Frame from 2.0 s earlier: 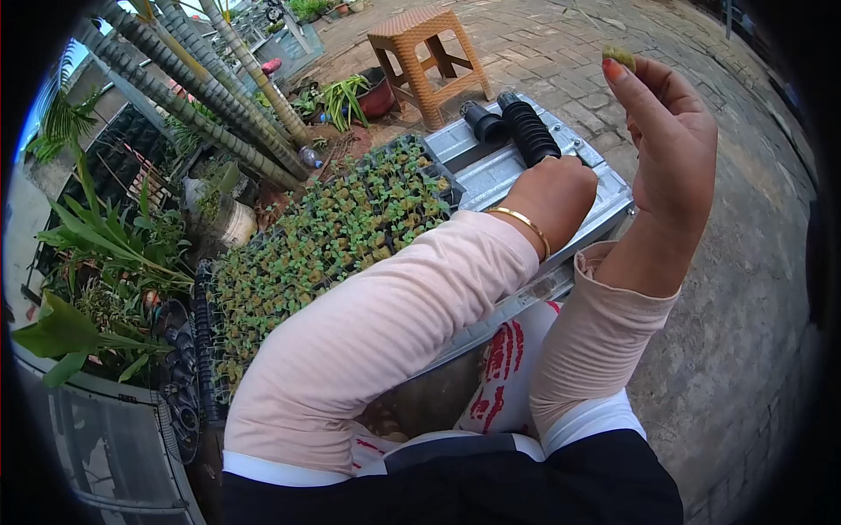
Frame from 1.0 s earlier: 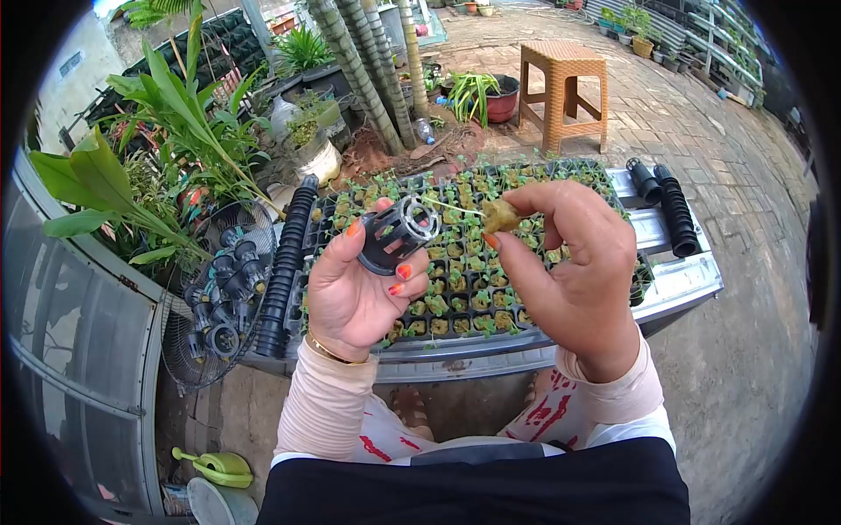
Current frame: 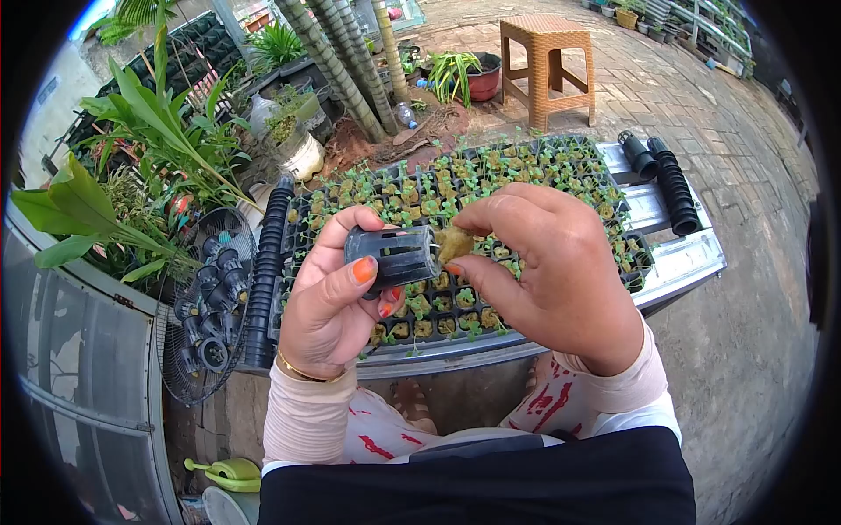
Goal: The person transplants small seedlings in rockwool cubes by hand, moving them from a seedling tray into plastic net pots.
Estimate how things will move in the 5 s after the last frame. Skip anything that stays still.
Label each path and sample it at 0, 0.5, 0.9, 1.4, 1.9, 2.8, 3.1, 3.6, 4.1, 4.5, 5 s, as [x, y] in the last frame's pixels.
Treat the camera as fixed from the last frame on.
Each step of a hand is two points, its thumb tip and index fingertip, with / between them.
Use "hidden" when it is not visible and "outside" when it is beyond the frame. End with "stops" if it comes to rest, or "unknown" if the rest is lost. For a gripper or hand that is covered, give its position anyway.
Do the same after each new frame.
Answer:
black slotted net pot: [392, 257] [388, 256] [393, 245] [396, 241] [418, 247] [436, 215] [461, 231] [453, 160] [423, 168] [401, 172] [210, 210]
seedling in rockwool cube: [453, 244] [445, 246] [450, 224] [444, 235] [459, 248] [443, 205] [471, 218] [441, 200] [415, 210] [403, 217] [223, 240]
left hand: [359, 259]/[367, 215] [358, 259]/[364, 216] [367, 253]/[369, 207] [365, 242]/[369, 202] [410, 252]/[404, 208] [491, 258]/[453, 157] [513, 293]/[447, 148] [392, 222]/[429, 201] [382, 213]/[412, 216] [382, 220]/[407, 207] [171, 261]/[205, 228]
right hand: [476, 261]/[478, 232] [465, 262]/[463, 232] [458, 240]/[458, 213] [465, 243]/[458, 227] [482, 251]/[471, 182] [504, 249]/[470, 167] [490, 249]/[465, 184] [465, 163]/[454, 126] [430, 169]/[425, 135] [396, 176]/[408, 147] [198, 226]/[218, 175]

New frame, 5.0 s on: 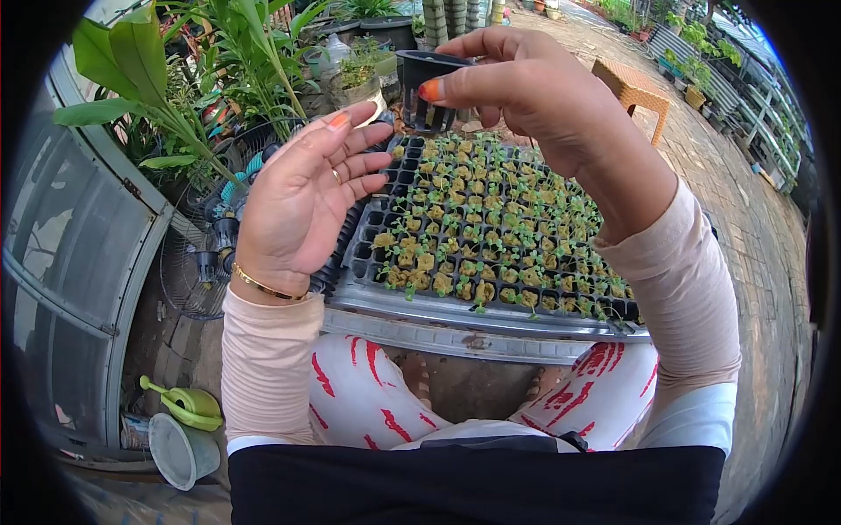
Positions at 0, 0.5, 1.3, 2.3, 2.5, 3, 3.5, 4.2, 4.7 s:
black slotted net pot: [431, 89] [308, 155] hidden hidden hidden hidden hidden hidden hidden
seedling in rockwool cube: [384, 240] [384, 240] [384, 240] [384, 240] [384, 240] [384, 240] [384, 240] [383, 228] [383, 195]
left hand: [324, 119]/[369, 110] [263, 110]/[287, 141] [338, 174]/[342, 162] [372, 241]/[374, 230] [364, 237]/[367, 227] [373, 251]/[375, 232] [375, 251]/[375, 235] [368, 231]/[368, 221] [368, 195]/[364, 188]
right hand: [432, 94]/[442, 64] [293, 154]/[316, 142] [350, 78]/[356, 110] [395, 181]/[404, 184] [397, 175]/[403, 179] [387, 198]/[397, 196] [396, 217]/[400, 216] [391, 192]/[394, 200] [447, 115]/[439, 132]

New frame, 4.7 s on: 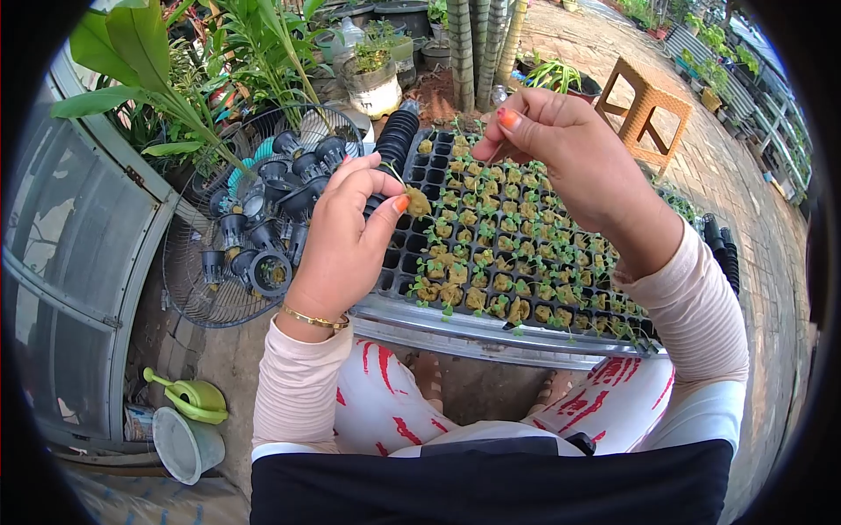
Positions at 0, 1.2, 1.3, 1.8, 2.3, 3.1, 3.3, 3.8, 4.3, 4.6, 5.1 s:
black slotted net pot: hidden hidden hidden hidden hidden [701, 242] [641, 323] [533, 371] [524, 390] [522, 396] [541, 374]
seedling in rockwool cube: [415, 202] [781, 275] [782, 287] [781, 292] [782, 292] [770, 265] [731, 239] [742, 244] [761, 252] [755, 274] [717, 267]
left hand: [397, 201]/[393, 192] [750, 292]/[752, 278] [747, 306]/[748, 297] [739, 307]/[737, 305] [735, 306]/[732, 304] [731, 248]/[738, 230] [687, 220]/[690, 216] [519, 428]/[518, 414] [494, 431]/[522, 425] [502, 418]/[519, 416] [526, 397]/[530, 397]
right hand: [497, 117]/[485, 135] [784, 282]/[780, 276] [784, 291]/[780, 287] [785, 298]/[782, 294] [785, 298]/[782, 295] [774, 275]/[779, 260] [736, 252]/[746, 236] [746, 272]/[755, 239] [757, 282]/[766, 253] [755, 292]/[764, 267] [718, 282]/[732, 256]

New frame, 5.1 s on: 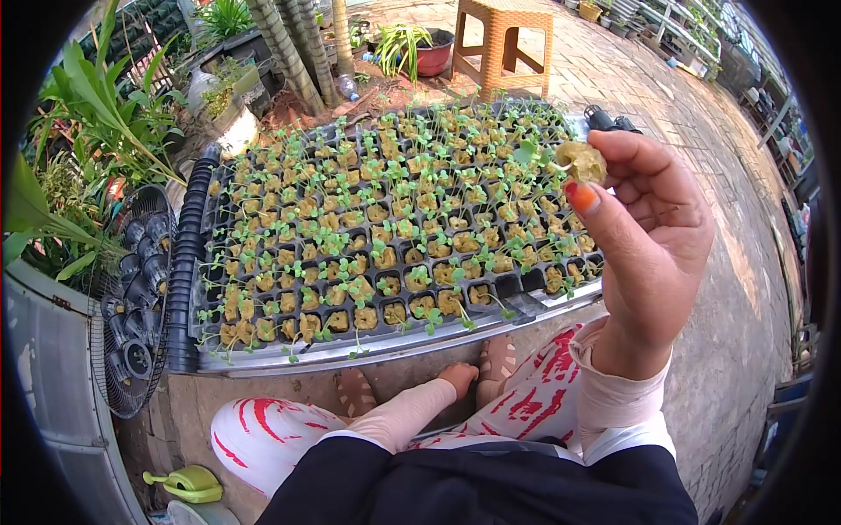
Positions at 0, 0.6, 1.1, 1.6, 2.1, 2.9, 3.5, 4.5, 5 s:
black slotted net pot: [443, 366] [324, 272] [266, 230] [278, 233] [297, 245] [304, 242] [295, 246] [309, 243] [313, 248]
seedling in rockwool cube: [581, 164] [619, 208] [421, 198] [403, 198] [386, 219] [374, 230] [364, 238] [369, 235] [361, 246]
left hand: [467, 380]/[474, 378] [286, 357]/[178, 209] [221, 282]/[163, 182] [241, 287]/[171, 186] [272, 305]/[187, 191] [282, 290]/[185, 195] [279, 303]/[169, 199] [287, 287]/[186, 197] [290, 295]/[188, 199]
right hand: [583, 189]/[598, 132] [616, 267]/[660, 155] [434, 238]/[452, 158] [427, 228]/[431, 168] [408, 250]/[408, 184] [399, 271]/[379, 199] [381, 276]/[371, 209] [400, 254]/[389, 224] [389, 259]/[383, 240]

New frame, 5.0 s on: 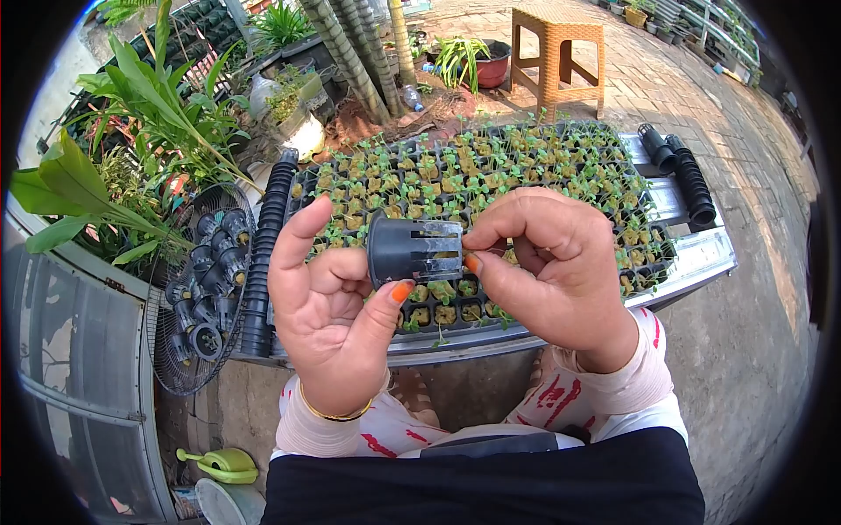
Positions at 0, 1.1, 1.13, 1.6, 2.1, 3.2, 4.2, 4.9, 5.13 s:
black slotted net pot: [414, 249] [411, 249] [410, 247] [433, 251] [473, 196] [481, 194] [365, 200] [155, 238] [176, 248]
seedling in rockwool cube: [464, 249] [462, 256] [462, 256] [445, 259] [462, 241] [468, 238] hidden [170, 257] hidden
left hand: [403, 285]/[316, 201] [396, 269]/[328, 184] [396, 270]/[323, 185] [458, 313]/[350, 213] [460, 272]/[441, 239] [445, 263]/[446, 238] [354, 255]/[337, 176] [148, 241]/[155, 239] [166, 250]/[168, 258]
right hand: [484, 260]/[482, 246] [488, 264]/[478, 242] [490, 267]/[479, 242] [462, 276]/[449, 217] [495, 226]/[468, 174] [488, 219]/[478, 178] [376, 257]/[385, 189] [162, 251]/[167, 229] [177, 255]/[196, 238]

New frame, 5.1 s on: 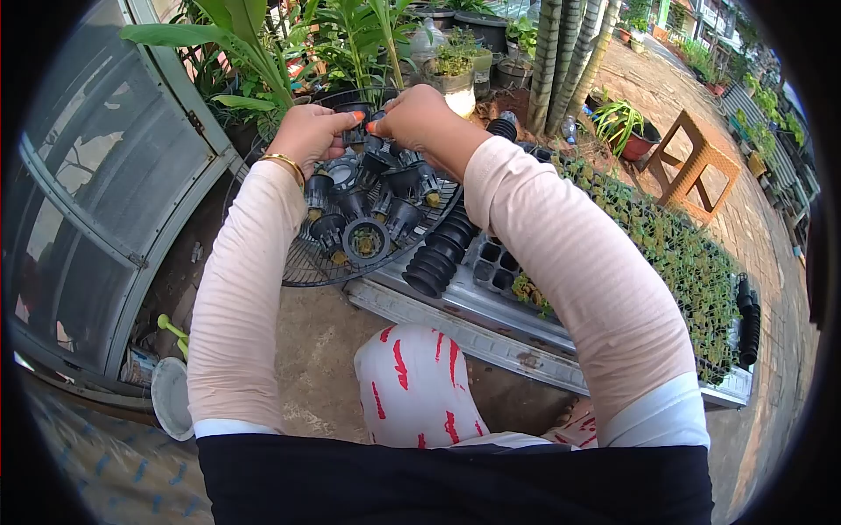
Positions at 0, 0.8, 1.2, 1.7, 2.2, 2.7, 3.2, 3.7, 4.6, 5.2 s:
black slotted net pot: hidden hidden hidden hidden [748, 357] [744, 357] [744, 356] [771, 329] [506, 143] [512, 139]
left hand: [360, 114]/[348, 123] [357, 140]/[329, 136] [460, 168]/[443, 142] [665, 246]/[658, 209] [756, 357]/[760, 337] [743, 375]/[748, 357] [738, 383]/[745, 362] [708, 321]/[725, 270] [532, 177]/[498, 119] [534, 162]/[509, 121]
right hand: [363, 128]/[389, 127] [406, 108]/[422, 110] [565, 121]/[559, 135] [788, 274]/[787, 268] [745, 353]/[757, 359] [739, 355]/[752, 355] [739, 358]/[754, 348] [768, 351]/[787, 316] [611, 91]/[611, 109] [576, 136]/[570, 133]

